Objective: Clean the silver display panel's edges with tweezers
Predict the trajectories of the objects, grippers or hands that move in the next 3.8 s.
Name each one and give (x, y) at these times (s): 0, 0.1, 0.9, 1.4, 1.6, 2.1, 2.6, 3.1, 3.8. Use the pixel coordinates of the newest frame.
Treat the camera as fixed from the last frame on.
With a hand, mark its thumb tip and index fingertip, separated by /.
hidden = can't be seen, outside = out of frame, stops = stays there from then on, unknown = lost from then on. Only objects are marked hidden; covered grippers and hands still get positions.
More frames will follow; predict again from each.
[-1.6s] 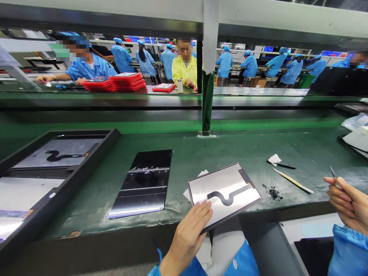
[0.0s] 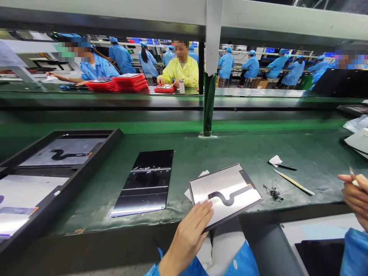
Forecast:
metal tweezers: hidden (334, 183) (223, 226) (222, 227) (222, 228) (223, 227) (223, 225) (227, 224) (241, 216)
left hand: (205, 224)/(215, 210) (220, 244)/(217, 211) (219, 204)/(220, 213) (215, 226)/(214, 232) (230, 210)/(227, 213) (222, 220)/(219, 224) (213, 240)/(211, 211) (195, 227)/(211, 215) (193, 228)/(211, 215)

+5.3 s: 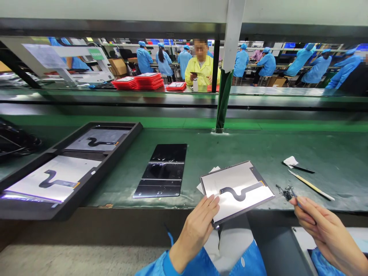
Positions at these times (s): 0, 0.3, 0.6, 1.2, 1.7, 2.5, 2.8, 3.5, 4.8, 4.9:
metal tweezers: (297, 200) (304, 192) (313, 188) (332, 183) (320, 181) (295, 178) (237, 220) (222, 234) (229, 239) (231, 239)
left hand: (203, 217)/(221, 206) (203, 217)/(220, 206) (202, 216)/(220, 206) (203, 218)/(220, 207) (203, 217)/(221, 207) (225, 219)/(226, 223) (216, 219)/(218, 228) (208, 227)/(213, 235) (214, 215)/(226, 208) (216, 217)/(227, 209)
right hand: (298, 197)/(293, 206) (304, 192)/(300, 202) (313, 190)/(310, 197) (329, 182)/(325, 191) unknown

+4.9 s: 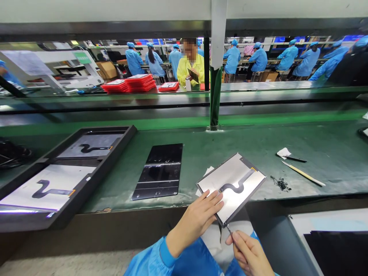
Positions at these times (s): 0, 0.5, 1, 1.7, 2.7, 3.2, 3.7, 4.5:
silver display panel with ribbon cable: (231, 186) (228, 185) (228, 183) (229, 183) (229, 183) (228, 181) (226, 178) (229, 176)
metal tweezers: (229, 231) (252, 230) (260, 227) (265, 227) (289, 224) (272, 216) (272, 206) (288, 206)
left hand: (214, 211)/(225, 203) (232, 216)/(239, 205) (234, 214)/(244, 202) (236, 213)/(245, 202) (237, 212)/(243, 202) (245, 216)/(244, 203) (271, 196)/(268, 198) (272, 166)/(273, 168)
right hand: (234, 232)/(226, 246) (256, 232)/(251, 242) (265, 228)/(255, 236) (269, 227)/(260, 236) (292, 227)/(279, 232) (276, 221)/(266, 222) (275, 210)/(268, 215) (296, 212)/(285, 213)

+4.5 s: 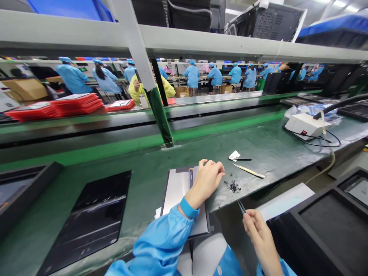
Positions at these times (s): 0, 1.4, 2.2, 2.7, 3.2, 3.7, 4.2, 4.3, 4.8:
silver display panel with ribbon cable: (183, 196) (171, 211) stops
metal tweezers: (242, 208) (195, 233) (196, 233) (195, 232) (193, 233) (194, 233) (197, 225) (198, 224) (202, 218)
left hand: (223, 173)/(224, 175) (160, 251)/(178, 232) (161, 250)/(179, 232) (165, 251)/(179, 233) (161, 251)/(179, 233) stops
right hand: (246, 213)/(242, 216) (198, 234)/(197, 238) (199, 234)/(197, 241) (193, 230)/(201, 240) (191, 231)/(200, 241) (194, 229)/(202, 242) (198, 223)/(202, 236) (198, 222)/(202, 234) (201, 215)/(204, 227)

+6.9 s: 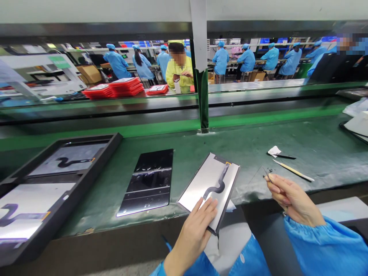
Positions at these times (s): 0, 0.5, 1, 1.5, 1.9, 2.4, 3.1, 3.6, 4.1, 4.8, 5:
metal tweezers: (267, 176) (274, 168) (281, 162) (249, 193) (226, 219) (222, 227) (227, 229) (230, 228) (232, 226) (241, 217) (245, 214)
left hand: (204, 221)/(219, 211) (205, 220)/(219, 211) (205, 219)/(219, 211) (222, 233)/(223, 211) (214, 213)/(217, 222) (215, 225)/(215, 230) (223, 211)/(225, 219) (224, 234)/(227, 216) (208, 221)/(225, 209) (209, 221)/(225, 209) (211, 221)/(227, 207)
right hand: (268, 174)/(266, 183) (276, 169)/(279, 180) (283, 164)/(287, 175) (251, 190)/(254, 205) (228, 216)/(233, 230) (226, 226)/(228, 238) (229, 231)/(233, 243) (233, 229)/(230, 241) (235, 226)/(236, 238) (244, 216)/(244, 228) (248, 213)/(247, 224)

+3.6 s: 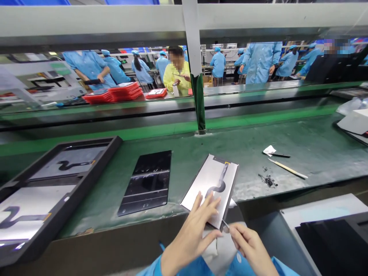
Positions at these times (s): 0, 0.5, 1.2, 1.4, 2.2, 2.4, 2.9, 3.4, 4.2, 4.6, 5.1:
metal tweezers: (227, 225) (228, 223) (236, 214) (240, 211) (255, 196) (259, 196) (266, 192) (271, 190) (272, 198) (255, 201) (244, 214)
left hand: (220, 231)/(223, 214) (205, 220)/(221, 207) (206, 219)/(221, 207) (208, 219)/(223, 205) (216, 217)/(228, 202) (218, 216)/(229, 201) (222, 214)/(231, 198) (223, 212)/(231, 197) (236, 213)/(235, 198) (233, 204)/(237, 212) (230, 204)/(234, 211)
right hand: (229, 227)/(227, 239) (231, 223)/(232, 235) (238, 213)/(239, 226) (243, 210)/(243, 222) (258, 195)/(255, 206) (261, 194)/(258, 205) (268, 192)/(265, 201) (275, 192)/(270, 200) (275, 201)/(269, 210) (256, 200)/(255, 211) (245, 215)/(243, 222)

